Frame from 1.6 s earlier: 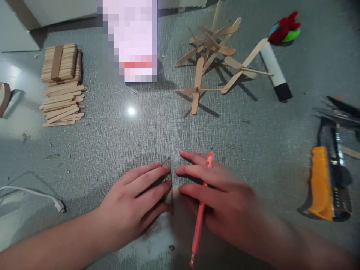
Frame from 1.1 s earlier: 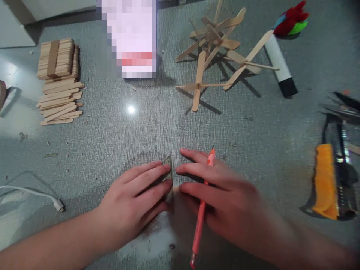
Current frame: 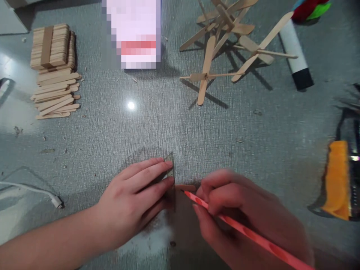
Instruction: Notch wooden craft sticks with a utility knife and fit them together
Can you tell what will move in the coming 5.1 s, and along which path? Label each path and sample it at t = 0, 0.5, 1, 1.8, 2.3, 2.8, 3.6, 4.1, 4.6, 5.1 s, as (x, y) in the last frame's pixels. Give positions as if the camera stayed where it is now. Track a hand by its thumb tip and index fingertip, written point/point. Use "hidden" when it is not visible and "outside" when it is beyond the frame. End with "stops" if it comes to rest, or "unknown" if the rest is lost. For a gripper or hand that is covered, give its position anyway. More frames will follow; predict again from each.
pink-red pencil: (247, 233) (230, 234) (235, 231) (235, 230) (238, 230) (240, 230) (239, 228) (239, 228) (249, 221) (238, 230)
small clear triangular ruler: (168, 181) (168, 180) (168, 181) (168, 180) (168, 180) (168, 180) (168, 180) (169, 180) (167, 180) (163, 188)
left hand: (170, 201)/(175, 183) (169, 199)/(175, 183) (168, 199)/(175, 183) (169, 198)/(175, 183) (168, 198)/(174, 183) (168, 197)/(174, 182) (169, 198)/(173, 184) (167, 198)/(173, 185) (164, 197)/(172, 184) (166, 201)/(165, 188)
right hand: (208, 199)/(216, 218) (198, 200)/(213, 224) (196, 197)/(214, 221) (194, 196)/(211, 217) (194, 195)/(210, 215) (193, 194)/(212, 214) (194, 193)/(211, 213) (196, 196)/(213, 216) (199, 191)/(211, 206) (205, 215)/(190, 211)

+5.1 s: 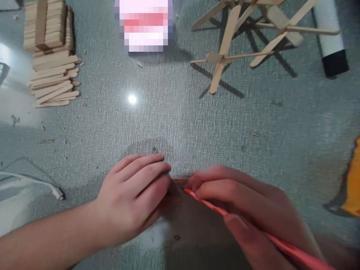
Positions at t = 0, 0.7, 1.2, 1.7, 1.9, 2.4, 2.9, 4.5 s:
pink-red pencil: (254, 229) (271, 225) (282, 229) hidden hidden (187, 217) (190, 230) hidden
small clear triangular ruler: (168, 182) (162, 186) (158, 189) (157, 193) (157, 189) (155, 195) (156, 193) (171, 193)
left hand: (170, 195)/(170, 182) (161, 198)/(169, 188) (165, 218)/(172, 201) (166, 219)/(175, 195) (168, 212)/(176, 194) (168, 215)/(173, 195) (164, 223)/(177, 197) (169, 216)/(179, 199)
right hand: (215, 211)/(199, 207) (233, 200)/(203, 201) (243, 212)/(202, 206) (248, 211)/(204, 215) (301, 229)/(242, 218) (192, 193)/(185, 190) (192, 192)/(188, 197) unknown

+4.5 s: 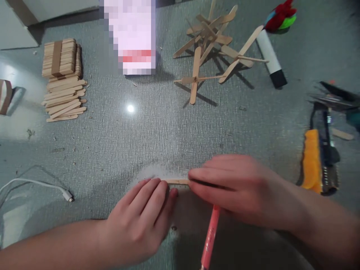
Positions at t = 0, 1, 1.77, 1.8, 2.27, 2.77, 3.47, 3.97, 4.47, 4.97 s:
pink-red pencil: hidden (216, 236) (216, 235) (217, 235) (217, 235) (267, 211) (259, 223) (264, 223) (261, 220) (254, 214)
left hand: (167, 208)/(175, 193) (174, 207)/(177, 192) (175, 207)/(178, 191) (175, 207)/(178, 191) (174, 207)/(179, 193) (172, 202)/(176, 192) (172, 204)/(175, 191) (172, 204)/(176, 190) (172, 204)/(176, 192) (174, 199)/(176, 193)

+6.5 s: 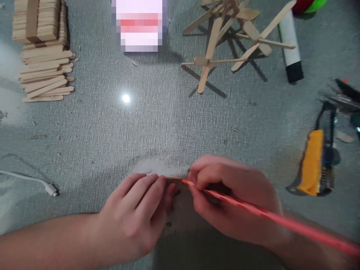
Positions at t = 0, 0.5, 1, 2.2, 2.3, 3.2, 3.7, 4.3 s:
pink-red pencil: (269, 214) (272, 217) (281, 228) (267, 205) (266, 205) (264, 212) (263, 212) (260, 211)
right hand: (194, 182)/(204, 194) (196, 186)/(201, 198) (206, 192)/(202, 203) (194, 184)/(203, 193) (195, 184)/(204, 193) (195, 184)/(211, 197) stops

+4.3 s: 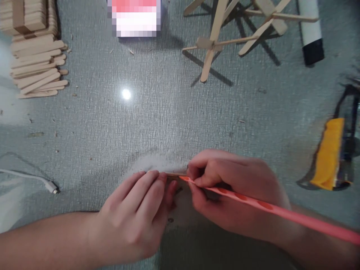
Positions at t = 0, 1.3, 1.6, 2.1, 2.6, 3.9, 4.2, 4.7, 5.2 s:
pink-red pencil: (269, 208) (265, 205) (264, 204) (264, 203) (266, 202) (276, 209) (278, 214) (272, 218) (263, 222)
small clear triangular ruler: (167, 180) (167, 181) (167, 181) (167, 181) (167, 181) (169, 182) (173, 175) (170, 171) (171, 171)
left hand: (168, 199)/(174, 184) (168, 200)/(174, 183) (168, 201)/(174, 184) (168, 201)/(175, 185) (168, 199)/(174, 184) (167, 203)/(176, 188) (166, 206)/(176, 194) (166, 200)/(173, 189) (164, 201)/(173, 190)
right hand: (197, 180)/(213, 194) (195, 180)/(209, 192) (195, 180)/(208, 193) (195, 180)/(210, 193) (197, 179)/(209, 190) (200, 180)/(203, 191) (202, 182)/(205, 194) (199, 183)/(206, 195) (195, 182)/(212, 202)

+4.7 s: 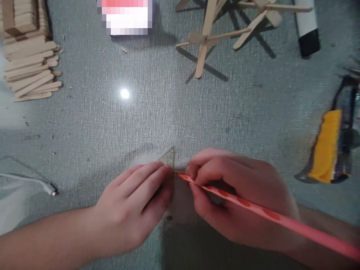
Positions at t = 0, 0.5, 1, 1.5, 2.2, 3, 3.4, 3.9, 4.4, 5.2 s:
pink-red pencil: (267, 214) (258, 218) (259, 218) (261, 216) (258, 215) (258, 213) (256, 211) (255, 208) (258, 209) (262, 204)
small clear triangular ruler: (167, 170) (168, 169) (168, 169) (168, 169) (168, 169) (168, 169) (168, 168) (168, 168) (156, 176) (160, 180)
right hand: (195, 180)/(202, 193) (191, 180)/(208, 199) (191, 178)/(206, 196) (191, 177)/(206, 194) (189, 177)/(206, 194) (190, 177)/(207, 195) (191, 177)/(207, 195) (194, 177)/(210, 195) (194, 180)/(206, 193) (195, 178)/(203, 188)

